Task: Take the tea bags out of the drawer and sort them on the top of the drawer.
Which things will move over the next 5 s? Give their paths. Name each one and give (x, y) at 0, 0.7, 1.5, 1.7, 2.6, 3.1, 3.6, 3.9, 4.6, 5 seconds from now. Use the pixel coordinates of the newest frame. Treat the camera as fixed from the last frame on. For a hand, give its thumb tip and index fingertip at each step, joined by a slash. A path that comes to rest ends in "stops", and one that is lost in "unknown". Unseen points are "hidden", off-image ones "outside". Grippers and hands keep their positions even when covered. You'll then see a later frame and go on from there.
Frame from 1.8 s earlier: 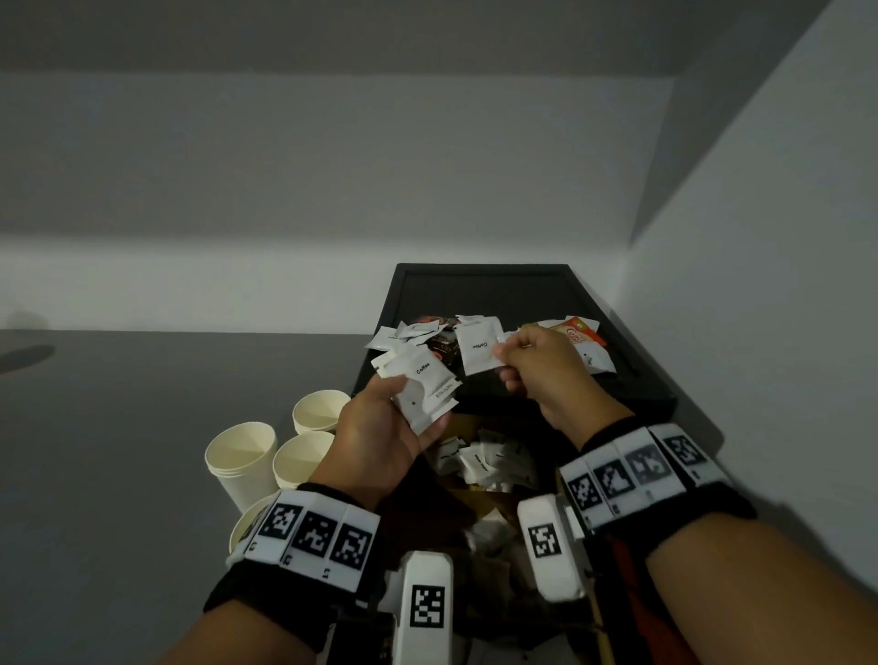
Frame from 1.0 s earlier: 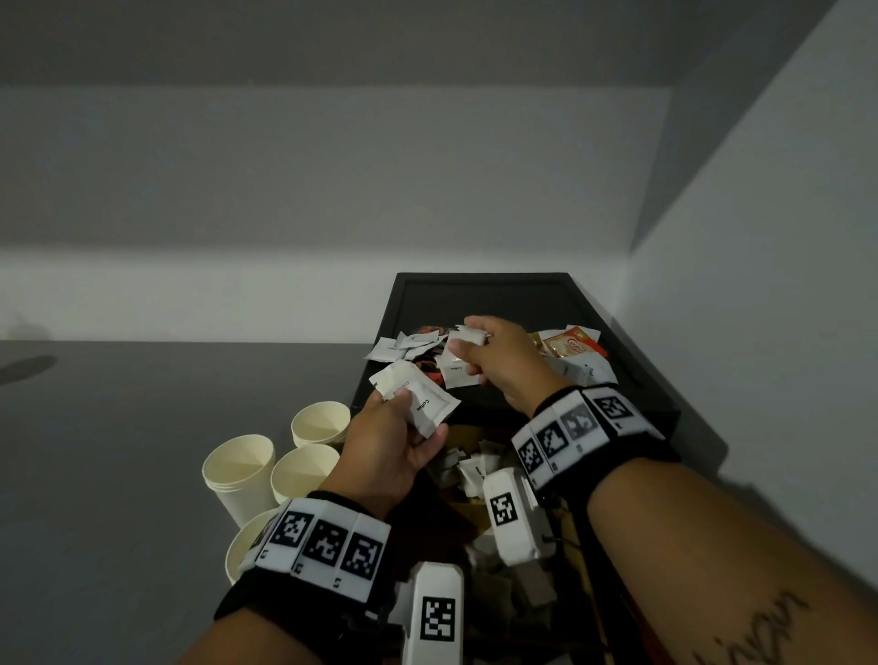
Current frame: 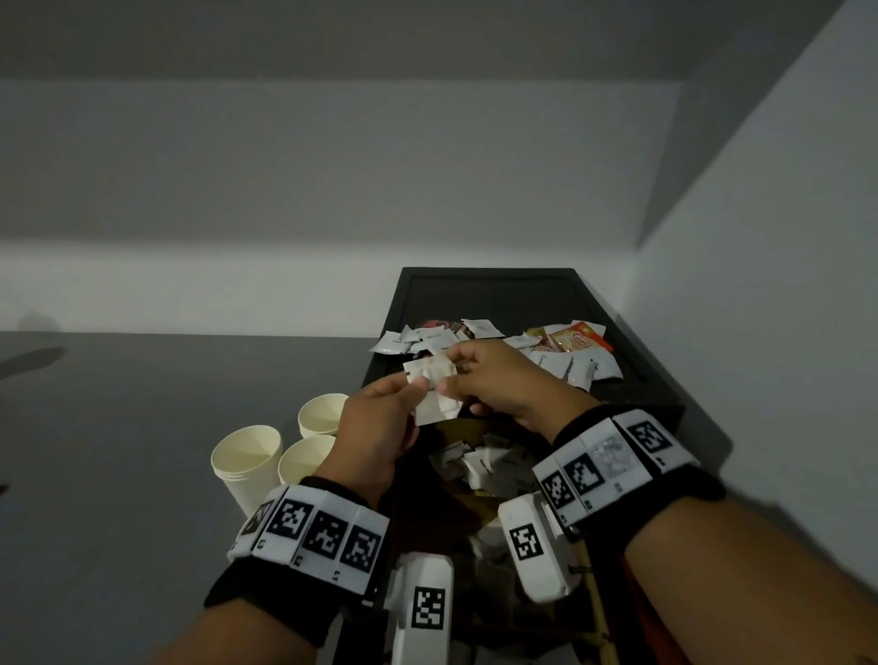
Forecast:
bunch of mixed sachets: hidden outside outside outside outside outside outside outside (477, 615) (505, 500)
left hand: (425, 384)/(437, 382) (371, 495)/(402, 468) (376, 488)/(401, 479) (377, 487)/(397, 478) (377, 490)/(402, 480) (378, 490)/(403, 475) (376, 491)/(403, 476) (377, 492)/(395, 474) (408, 446)/(396, 434) (499, 421)/(533, 443)
right hand: (434, 381)/(431, 365) (467, 553)/(466, 523) outside outside outside unknown

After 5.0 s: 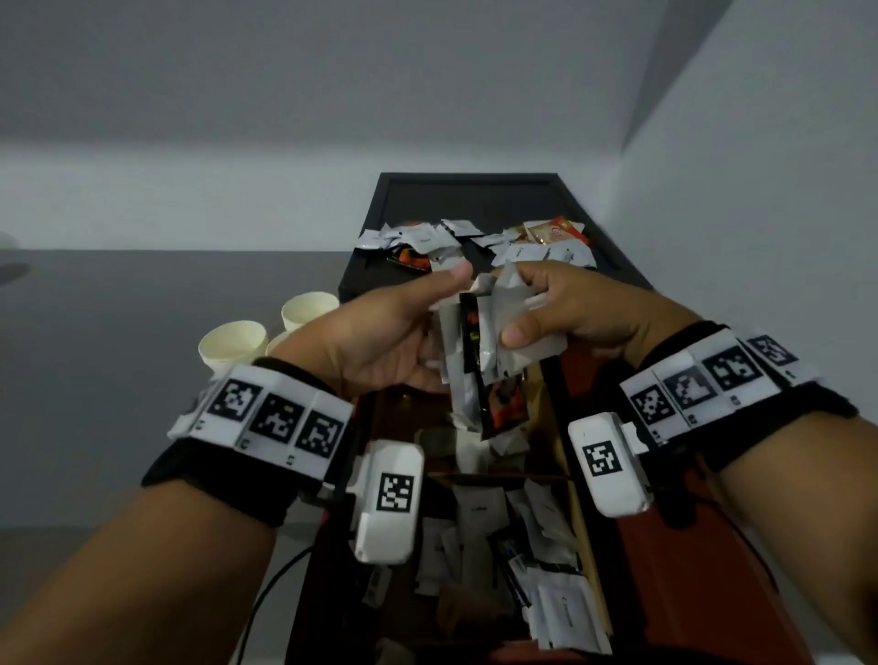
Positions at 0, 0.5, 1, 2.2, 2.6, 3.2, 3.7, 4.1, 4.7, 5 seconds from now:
bunch of mixed sachets: (480, 350) (460, 309) (427, 292) (395, 280) (372, 271) (385, 271) (415, 259) (415, 263) (417, 255) (422, 254)
white creamer sachet: hidden hidden hidden (456, 299) (475, 287) (539, 226) (544, 207) (544, 207) hidden hidden
glossy white sachets: hidden hidden hidden hidden hidden hidden hidden (457, 249) (508, 216) (491, 240)
black and orange coffee sachets: (503, 403) (461, 354) (447, 349) (416, 329) (399, 322) (409, 323) (436, 317) (438, 321) (432, 311) (436, 312)
left hand: (474, 270)/(507, 301) (466, 280)/(492, 291) (447, 293)/(458, 291) (414, 278)/(423, 270) (394, 273)/(400, 263) (404, 274)/(410, 268) (435, 266)/(441, 262) (440, 275)/(452, 268) (433, 271)/(439, 274) (441, 270)/(446, 273)
right hand: (501, 360)/(469, 308) (431, 282)/(447, 243) (460, 296)/(472, 291) (429, 304)/(446, 269) (490, 299)/(489, 286) (545, 244)/(553, 224) (479, 227)/(474, 222) (445, 237)/(447, 232) (512, 203)/(508, 201) (484, 230)/(486, 218)

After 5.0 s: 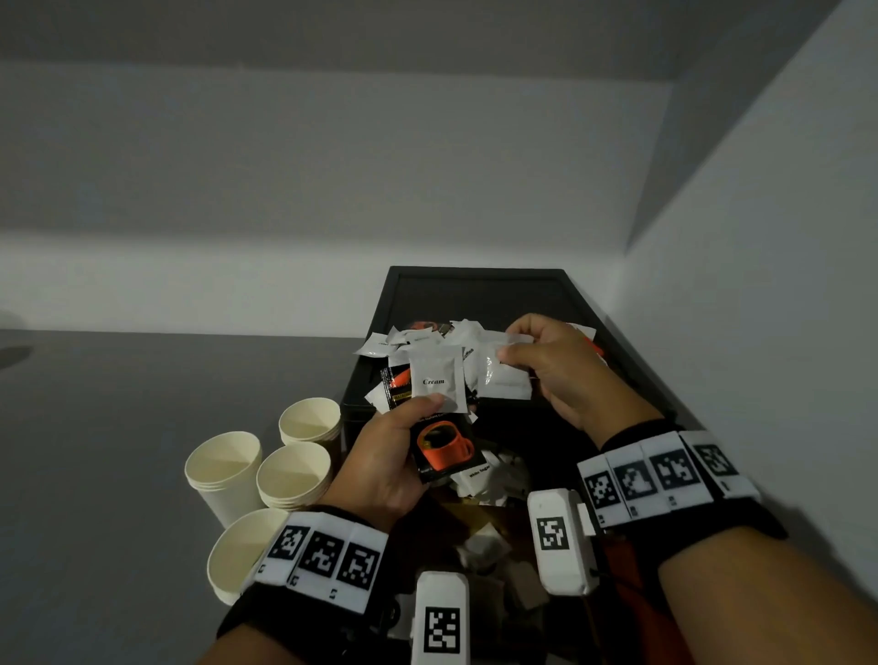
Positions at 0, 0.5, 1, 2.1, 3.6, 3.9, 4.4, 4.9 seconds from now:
bunch of mixed sachets: (431, 381) (384, 380) (393, 379) (389, 367) (375, 374) stops
glossy white sachets: (503, 367) (462, 344) (519, 345) (516, 344) hidden hidden hidden hidden
white creamer sachet: (436, 377) (389, 377) (401, 374) (437, 421) hidden hidden hidden hidden
black and orange coffee sachets: (444, 446) (408, 435) (416, 435) (394, 382) (438, 363) (462, 316) (427, 331) (427, 331)
white creamer sachet: hidden hidden hidden hidden hidden (389, 395) (393, 395) (522, 343)
left hand: (450, 401)/(455, 400) (404, 393)/(414, 380) (416, 392)/(422, 383) (407, 369)/(422, 357) (397, 359)/(412, 354) (371, 359)/(381, 359) (378, 366)/(396, 355) (384, 374)/(398, 370)
right hand: (496, 354)/(498, 344) (470, 335)/(469, 327) (528, 315)/(557, 300) (430, 401)/(442, 404) (453, 374)/(448, 354) (473, 322)/(489, 296) (394, 347)/(414, 314) (508, 338)/(516, 317)

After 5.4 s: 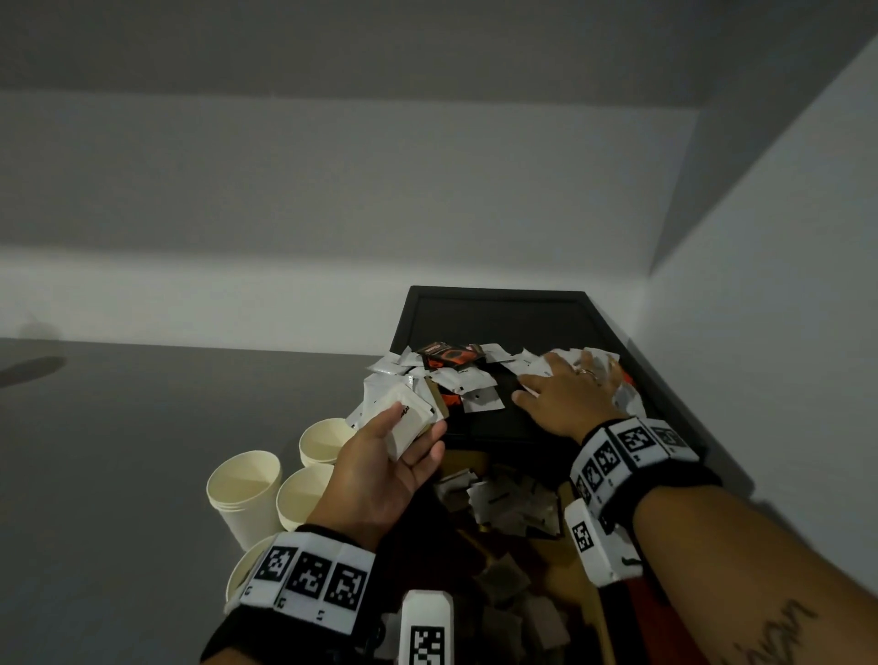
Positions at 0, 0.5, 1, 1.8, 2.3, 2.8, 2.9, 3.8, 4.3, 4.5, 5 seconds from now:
bunch of mixed sachets: (401, 409) (413, 410) (443, 409) (416, 411) (435, 430) (410, 430) (414, 428) (471, 437) (470, 432) (468, 426) (453, 423)
off-white sugar sachet: (407, 422) (421, 425) (447, 439) (482, 496) hidden hidden hidden hidden hidden hidden hidden
brown sugar sachet: hidden hidden hidden (451, 392) (478, 418) (501, 469) (503, 518) (487, 510) (478, 506) stops
white creamer sachet: hidden hidden hidden hidden hidden hidden hidden (487, 417) (495, 410) (503, 392) (568, 357)
left hand: (408, 403)/(421, 400) (424, 405)/(438, 404) (446, 399)/(474, 404) (406, 399)/(425, 386) (417, 412)/(450, 406) (405, 417)/(429, 406) (405, 415)/(429, 403) (435, 414)/(479, 429) (464, 419)/(482, 403) (468, 431)/(474, 403) (440, 415)/(452, 379)
right hand: (513, 390)/(515, 375) (544, 389)/(538, 372) (438, 424)/(445, 364) (494, 485)/(493, 481) (493, 423)/(477, 429) (524, 451)/(514, 452) (525, 492)/(505, 487) (487, 430)/(483, 426) (496, 413)/(488, 422) (504, 395)/(497, 415) (578, 358)/(572, 349)

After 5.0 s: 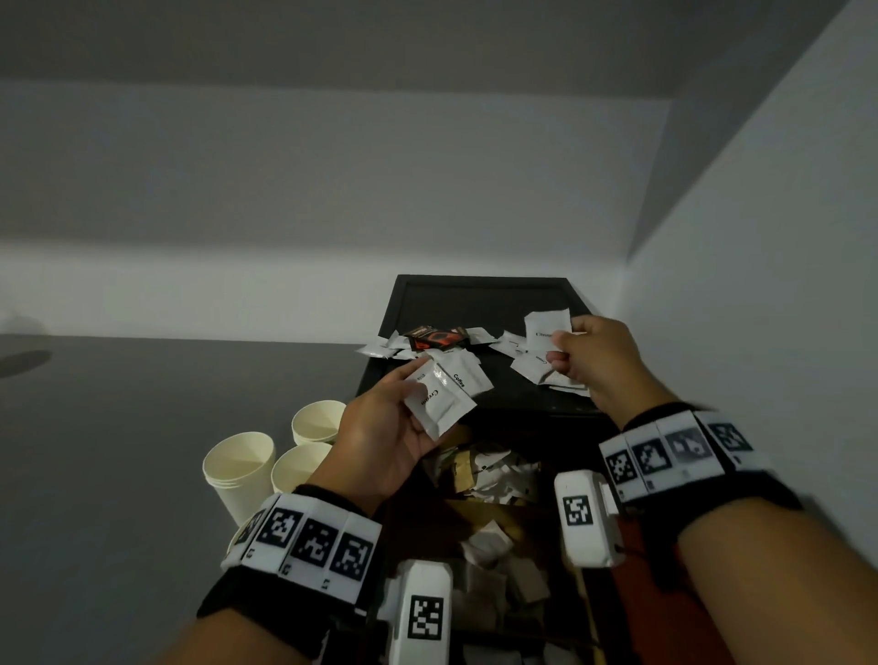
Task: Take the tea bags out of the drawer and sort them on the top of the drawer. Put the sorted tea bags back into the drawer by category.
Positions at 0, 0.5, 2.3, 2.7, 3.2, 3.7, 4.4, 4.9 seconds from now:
bunch of mixed sachets: (439, 395) (445, 378) hidden hidden hidden hidden hidden hidden
pile of white and black-orange sachets: (432, 351) (432, 351) (439, 339) (436, 338) (434, 341) (441, 346) (452, 353) (456, 358)
left hand: (427, 388)/(438, 355) (426, 380)/(430, 340) (446, 338)/(420, 335) (433, 319)/(418, 312) (438, 329)/(444, 322) (434, 330)/(447, 334) (440, 328)/(436, 325) (468, 391)/(466, 386)
right hand: (557, 334)/(552, 327) (444, 382)/(447, 384) (443, 333)/(465, 323) (445, 331)/(467, 330) (439, 331)/(452, 323) (445, 318)/(452, 320) (495, 373)/(470, 356) unknown

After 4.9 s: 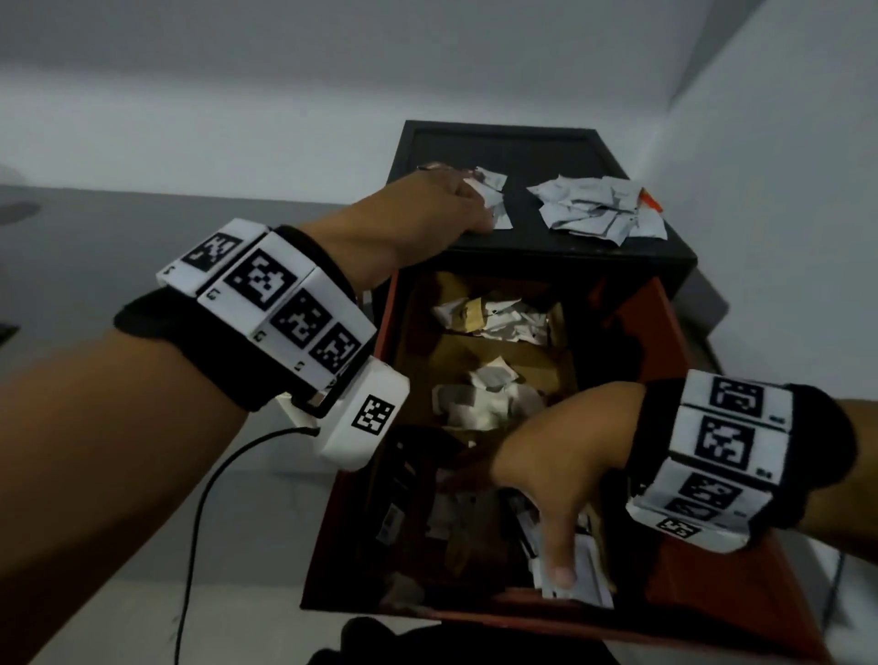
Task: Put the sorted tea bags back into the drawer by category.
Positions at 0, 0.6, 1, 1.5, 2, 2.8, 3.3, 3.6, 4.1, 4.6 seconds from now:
pile of white and black-orange sachets: (473, 195) (453, 196) stops
bunch of white and black Kopiko sachets: (538, 496) (533, 513) (529, 524) (518, 403) (517, 333) (495, 339) (475, 325) (463, 310) (456, 308) (435, 291)
few white sachets: hidden hidden hidden hidden (519, 271) (494, 278) (527, 275) (542, 278) (544, 275) (516, 191)
left hand: (491, 208)/(488, 209) (490, 348)/(473, 345) (496, 345)/(483, 341) (500, 256)/(507, 294) (531, 296)/(545, 301) (524, 331)/(523, 290) (495, 317)/(502, 274) (480, 310)/(487, 269) (472, 309)/(478, 271) (447, 286)/(446, 245)

